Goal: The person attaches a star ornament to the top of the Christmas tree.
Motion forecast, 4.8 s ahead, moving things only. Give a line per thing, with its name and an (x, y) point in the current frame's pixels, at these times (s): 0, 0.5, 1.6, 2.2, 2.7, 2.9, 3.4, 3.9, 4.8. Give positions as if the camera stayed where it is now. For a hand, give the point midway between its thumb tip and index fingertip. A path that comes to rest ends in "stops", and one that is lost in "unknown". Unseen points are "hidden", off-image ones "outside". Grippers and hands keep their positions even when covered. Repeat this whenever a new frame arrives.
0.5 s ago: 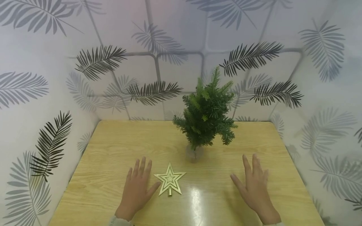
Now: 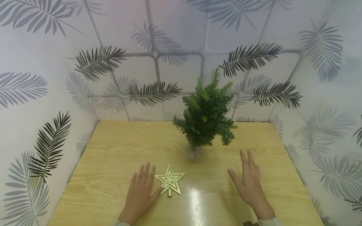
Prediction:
gold star tree topper: (169, 180) (169, 180) (171, 182) (170, 182) (170, 183) (167, 177) (164, 164) (163, 151) (162, 127)
left hand: (161, 172) (163, 175) (165, 184) (167, 186) (167, 188) (166, 183) (165, 171) (166, 161) (167, 141)
right hand: (231, 156) (231, 149) (225, 127) (220, 108) (217, 99) (217, 95) (214, 90) (211, 84) (210, 88)

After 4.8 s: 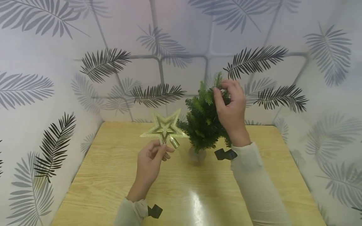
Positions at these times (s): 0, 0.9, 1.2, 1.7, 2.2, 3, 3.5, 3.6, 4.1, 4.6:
gold star tree topper: (165, 129) (172, 97) (175, 89) (175, 66) (188, 56) (208, 43) (218, 48) (218, 49) (219, 51) (220, 55)
left hand: (169, 143) (176, 116) (178, 109) (179, 90) (190, 81) (203, 69) (207, 69) (208, 70) (208, 72) (209, 76)

